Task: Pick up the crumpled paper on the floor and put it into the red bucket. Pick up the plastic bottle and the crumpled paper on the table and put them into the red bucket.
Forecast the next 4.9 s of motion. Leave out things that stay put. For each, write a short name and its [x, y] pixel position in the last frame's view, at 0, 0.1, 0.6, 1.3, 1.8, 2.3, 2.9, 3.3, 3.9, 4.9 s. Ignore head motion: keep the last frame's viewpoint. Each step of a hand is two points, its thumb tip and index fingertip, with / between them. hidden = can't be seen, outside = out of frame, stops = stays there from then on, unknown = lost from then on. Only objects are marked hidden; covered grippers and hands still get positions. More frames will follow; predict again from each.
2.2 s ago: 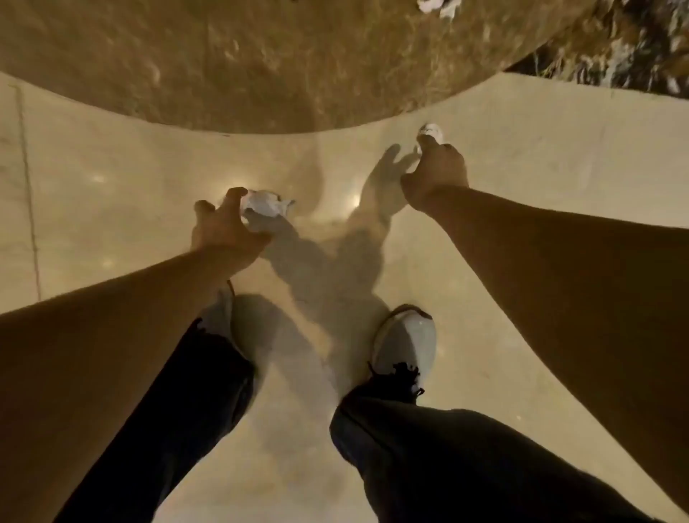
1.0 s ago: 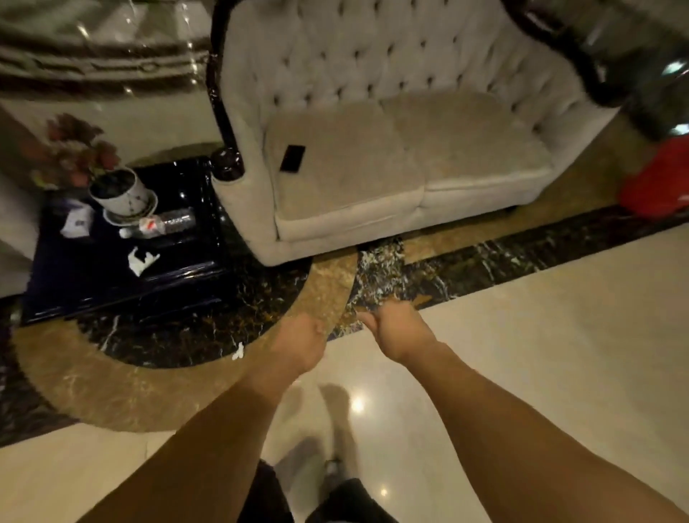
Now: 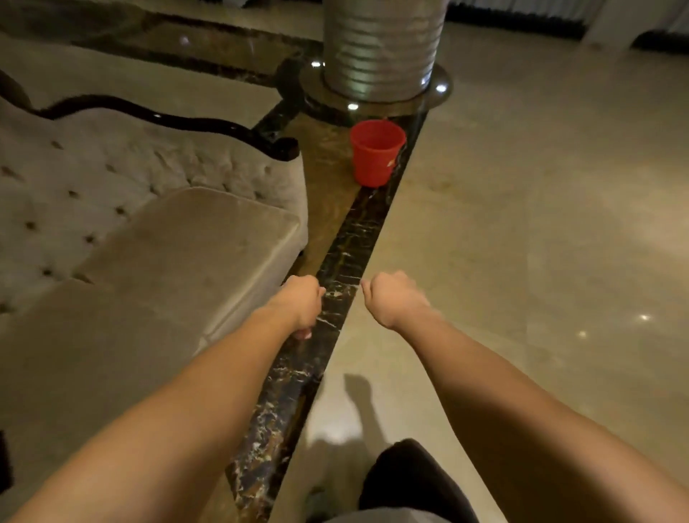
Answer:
left hand: [320, 296]/[313, 309] [352, 258]/[344, 271] [412, 129]/[403, 139] [399, 51]/[396, 61] [386, 51]/[383, 55] [390, 54]/[372, 45] [371, 48]/[369, 52] [359, 83]/[357, 88] [399, 196]/[403, 205] outside
right hand: [362, 277]/[372, 299] [394, 249]/[401, 269] [439, 120]/[449, 133] [419, 49]/[423, 52] [400, 44]/[402, 48] [394, 53]/[392, 43] [379, 50]/[380, 52] [358, 68]/[357, 71] [371, 167]/[364, 173] outside

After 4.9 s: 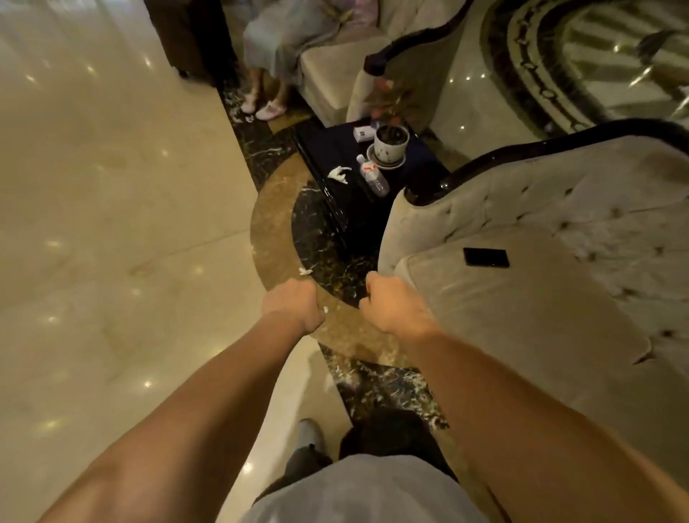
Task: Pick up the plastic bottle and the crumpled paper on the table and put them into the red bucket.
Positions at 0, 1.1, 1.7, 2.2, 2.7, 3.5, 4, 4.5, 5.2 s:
clear plastic bottle with red and white label: [372, 176] [372, 176] [367, 181] [368, 200] [365, 403] hidden hidden hidden hidden
left hand: [318, 303]/[309, 301] [328, 159]/[340, 153] [338, 179]/[343, 180] [355, 195]/[342, 198] [342, 361]/[320, 348] outside unknown
right hand: [367, 294]/[371, 286] [359, 159]/[372, 155] [358, 184]/[372, 178] [349, 199]/[371, 199] [310, 383]/[339, 424] unknown

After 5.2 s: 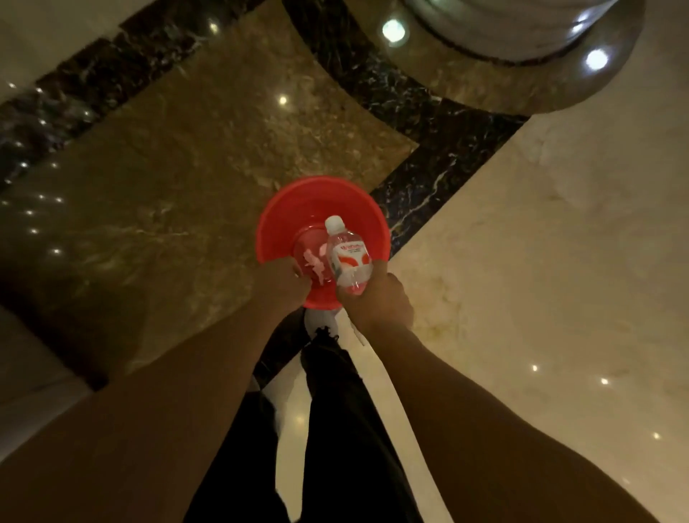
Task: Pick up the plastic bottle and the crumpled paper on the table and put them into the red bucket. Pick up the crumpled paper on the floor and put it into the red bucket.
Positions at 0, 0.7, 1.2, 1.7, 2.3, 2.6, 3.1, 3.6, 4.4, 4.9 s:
clear plastic bottle with red and white label: [349, 259] [306, 251] stops

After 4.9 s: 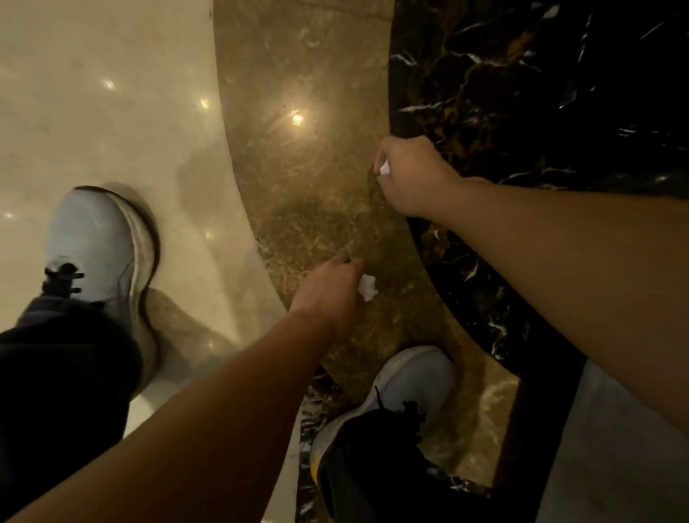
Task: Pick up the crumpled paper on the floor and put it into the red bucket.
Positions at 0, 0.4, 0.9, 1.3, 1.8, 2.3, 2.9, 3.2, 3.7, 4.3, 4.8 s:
crumpled white paper: [367, 287] [381, 305] hidden hidden hidden hidden hidden hidden hidden hidden hidden
crumpled white paper: [384, 167] [460, 137] hidden hidden hidden hidden hidden hidden hidden hidden outside
left hand: [359, 290]/[361, 281] [349, 283]/[391, 288] unknown
right hand: [384, 168]/[378, 166] [448, 128]/[458, 131] unknown

